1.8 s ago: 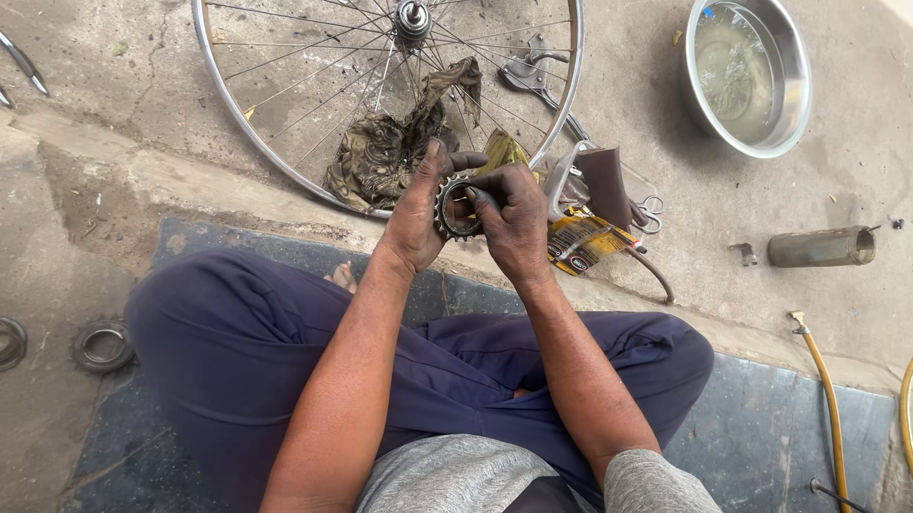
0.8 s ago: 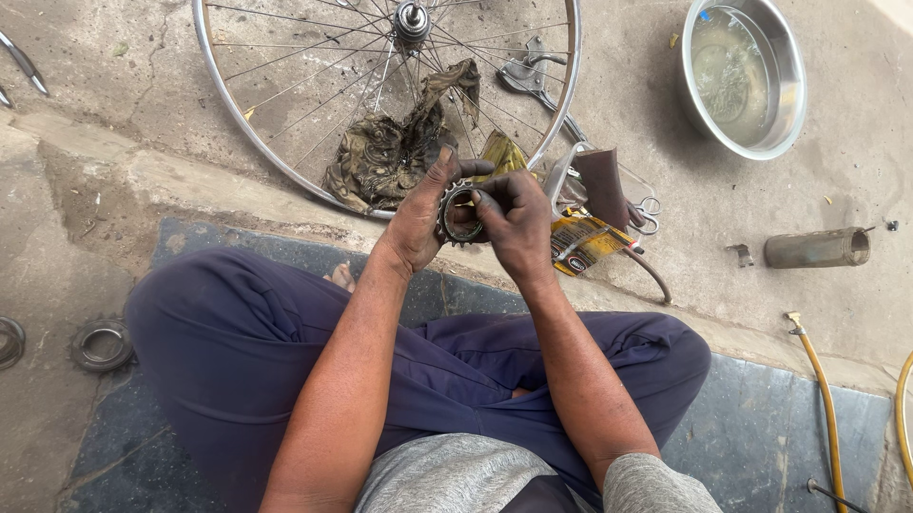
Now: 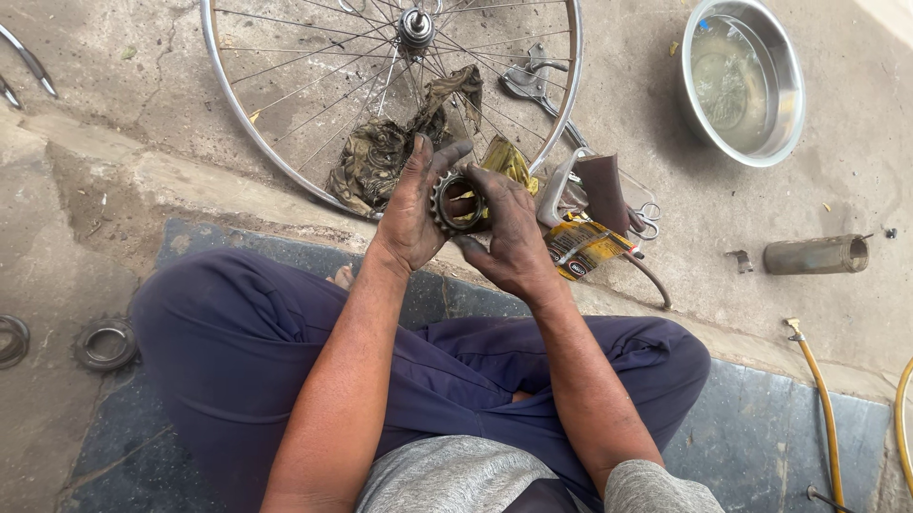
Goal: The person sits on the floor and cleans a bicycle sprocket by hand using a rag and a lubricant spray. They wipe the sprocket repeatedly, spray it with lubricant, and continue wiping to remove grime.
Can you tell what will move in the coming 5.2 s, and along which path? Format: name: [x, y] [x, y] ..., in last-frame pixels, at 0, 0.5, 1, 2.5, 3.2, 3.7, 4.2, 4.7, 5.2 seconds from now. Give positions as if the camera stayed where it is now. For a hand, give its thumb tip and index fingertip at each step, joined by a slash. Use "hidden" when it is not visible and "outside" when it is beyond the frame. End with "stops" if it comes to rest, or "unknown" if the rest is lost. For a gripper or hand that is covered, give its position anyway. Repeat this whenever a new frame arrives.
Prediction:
toothed metal sprocket ring: [459, 201] [352, 157] [332, 158] [358, 157] [366, 151] [409, 165] [417, 169] stops
left hand: [414, 142]/[468, 147] [292, 135]/[334, 119] [267, 147]/[309, 121] [281, 140]/[338, 118] [291, 129]/[350, 109] [334, 123]/[402, 120] [351, 127]/[419, 124] [362, 129]/[429, 134] [354, 124]/[426, 129]
right hand: [454, 242]/[469, 166] [471, 200]/[476, 179] [409, 164]/[410, 150] [456, 161]/[453, 157] [465, 180]/[468, 168] [446, 154]/[448, 142] [427, 151]/[426, 139] [434, 161]/[444, 156] [462, 159]/[476, 146]

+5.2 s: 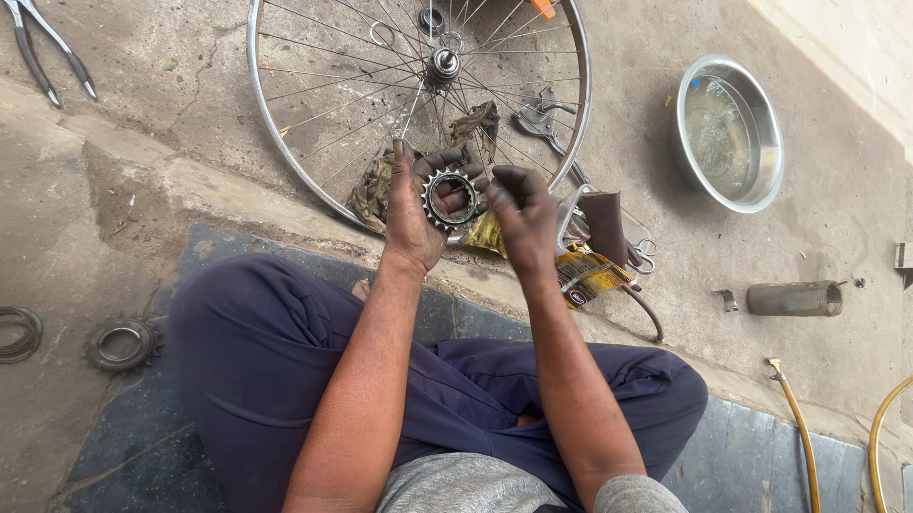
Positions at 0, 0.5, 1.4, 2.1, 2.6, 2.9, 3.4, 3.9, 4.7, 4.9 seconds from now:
toothed metal sprocket ring: [449, 197] [458, 188] [355, 166] [361, 165] [396, 169] [425, 178] [445, 187] stops
left hand: [394, 147]/[455, 155] [398, 151]/[455, 142] [295, 156]/[332, 130] [299, 154]/[341, 128] [329, 144]/[383, 126] [356, 143]/[417, 137] [379, 148]/[445, 146] [381, 145]/[446, 145] [387, 152]/[451, 153] [385, 152]/[452, 153]
right hand: [487, 185]/[499, 174] [472, 225]/[490, 153] [413, 185]/[420, 172] [418, 190]/[424, 186] [466, 184]/[465, 185] [486, 172]/[492, 169] [461, 173]/[469, 167] [462, 184]/[477, 164] stops

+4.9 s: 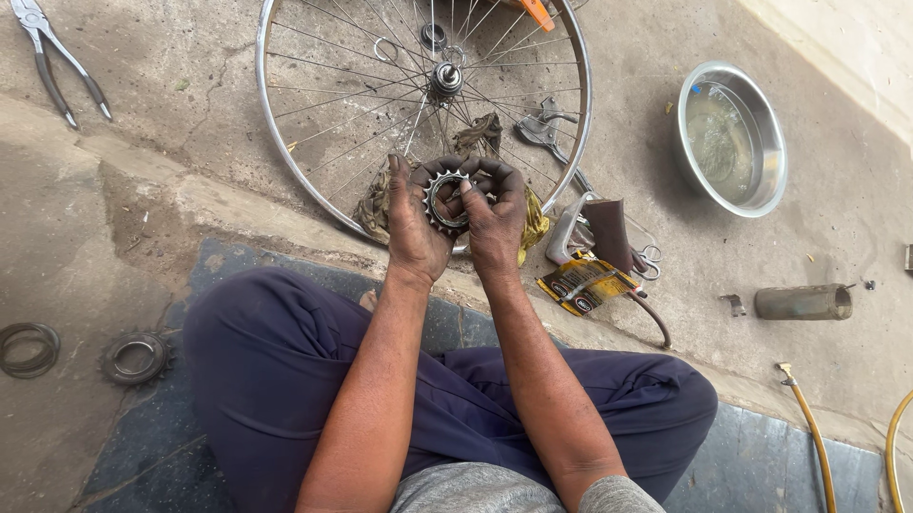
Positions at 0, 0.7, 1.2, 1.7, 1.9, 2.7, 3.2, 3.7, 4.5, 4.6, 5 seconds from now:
toothed metal sprocket ring: [449, 200] [451, 192] [458, 195] [445, 190] [452, 190] [428, 202] [365, 184] [364, 182] [389, 181] [391, 182] [386, 193]
left hand: [387, 162]/[452, 161] [385, 163]/[439, 148] [395, 168]/[455, 153] [382, 162]/[435, 148] [390, 166]/[445, 152] [372, 163]/[423, 139] [312, 161]/[343, 141] [308, 157]/[341, 134] [332, 151]/[385, 116] [337, 151]/[390, 127] [338, 162]/[376, 136]
right hand: [464, 185]/[481, 168] [494, 193]/[496, 181] [473, 185]/[493, 168] [476, 207]/[470, 206] [478, 208]/[477, 207] [467, 236]/[470, 230] [476, 209]/[476, 199] [421, 190]/[422, 176] [432, 181]/[423, 173] [419, 191]/[428, 174] [457, 188]/[461, 197]

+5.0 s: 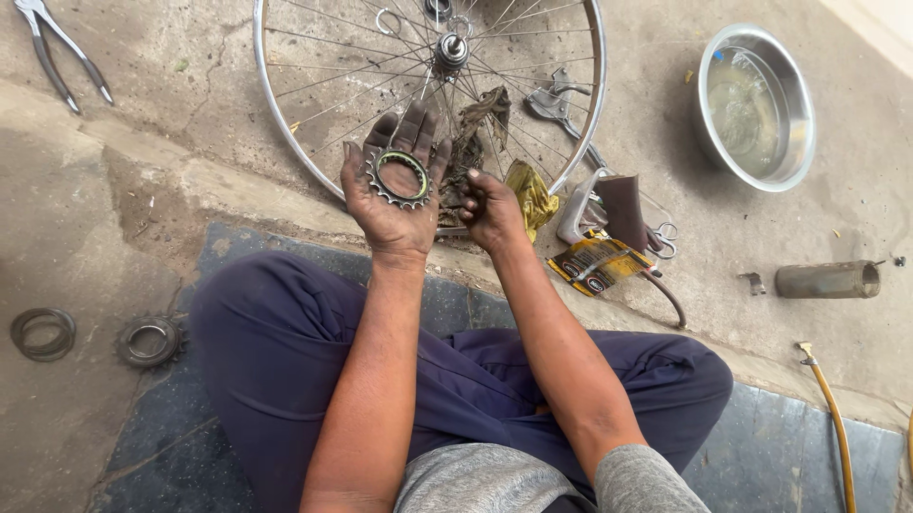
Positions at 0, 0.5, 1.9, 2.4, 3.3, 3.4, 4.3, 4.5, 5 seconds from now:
toothed metal sprocket ring: [399, 178] [508, 253] [524, 281] [524, 281] [527, 283] [528, 284] stops
left hand: [349, 147]/[388, 119] [467, 203]/[542, 195] [481, 233]/[562, 228] [481, 232]/[562, 227] [481, 235]/[558, 214] [480, 232]/[561, 214] [489, 232]/[579, 236] stops
right hand: [473, 172]/[477, 180] [539, 245]/[541, 241] [541, 306]/[534, 290] [554, 300]/[544, 286] [562, 289]/[566, 260] [564, 287]/[567, 263] [556, 289]/[558, 284] [545, 302]/[545, 299] [549, 300]/[541, 294]

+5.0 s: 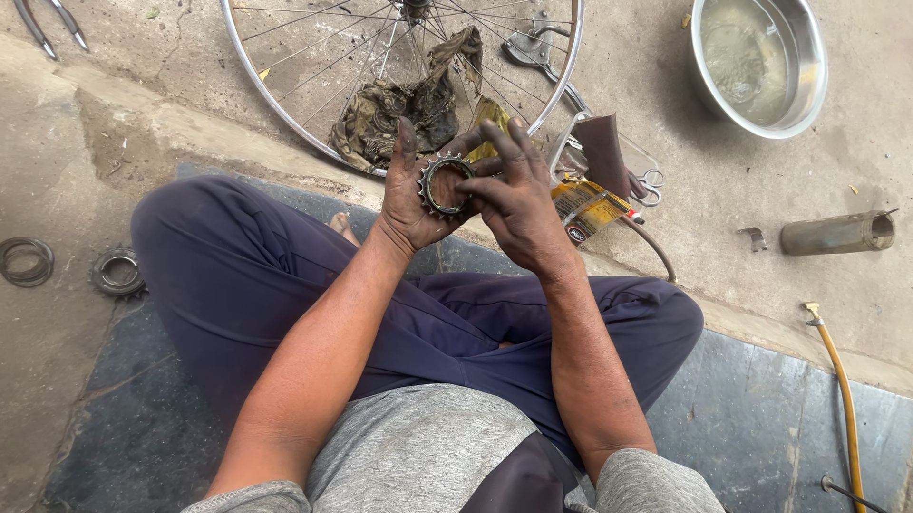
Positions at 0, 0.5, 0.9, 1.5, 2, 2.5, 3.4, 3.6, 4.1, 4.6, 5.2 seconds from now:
toothed metal sprocket ring: [448, 185] [448, 186] [446, 185] [447, 185] [447, 185] [448, 185] [448, 169] [450, 169] [446, 173] [444, 169] [431, 163]
left hand: [394, 117]/[490, 127] [395, 118]/[489, 126] [391, 119]/[491, 127] [393, 116]/[489, 126] [398, 118]/[490, 129] [399, 122]/[487, 130] [388, 120]/[488, 128] [391, 112]/[493, 128] [386, 122]/[489, 132] [383, 113]/[488, 125] [370, 116]/[471, 111]
right hand: [472, 203]/[460, 194] [487, 215]/[465, 208] [497, 206]/[481, 193] [479, 213]/[466, 200] [467, 217]/[472, 206] [466, 223]/[460, 170] [452, 208]/[454, 197] [453, 205]/[459, 196] [446, 210]/[444, 201] [486, 188]/[480, 171] [488, 191]/[483, 180]

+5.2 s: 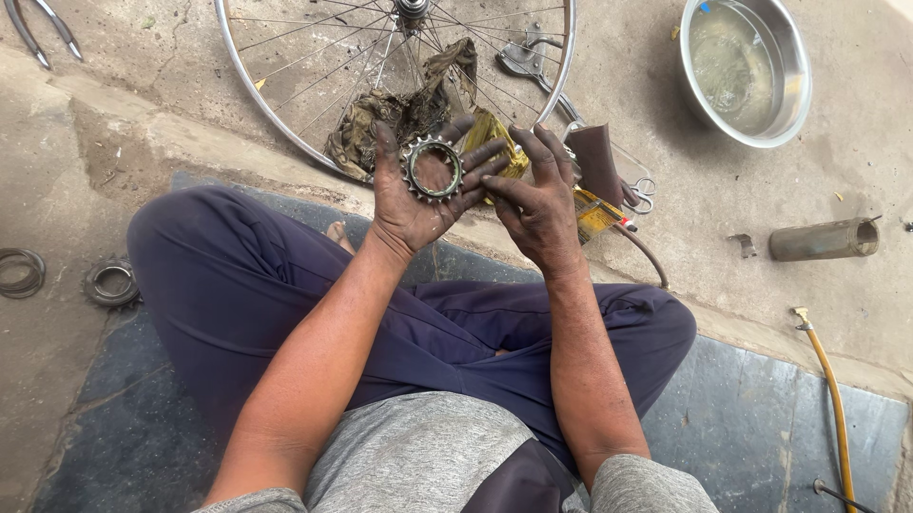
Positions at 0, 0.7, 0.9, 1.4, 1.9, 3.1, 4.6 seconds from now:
toothed metal sprocket ring: [432, 168] [442, 171] [444, 173] [458, 185] [461, 187] [459, 186] [462, 178]
left hand: [372, 121]/[472, 117] [389, 118]/[486, 120] [396, 122]/[486, 125] [413, 122]/[499, 152] [423, 126]/[501, 158] [415, 128]/[504, 152] [398, 119]/[493, 136]
right hand: [488, 196]/[484, 185] [491, 202]/[501, 188] [494, 202]/[501, 181] [471, 218]/[472, 209] [468, 221]/[470, 208] [472, 220]/[473, 167] [467, 219]/[461, 201]

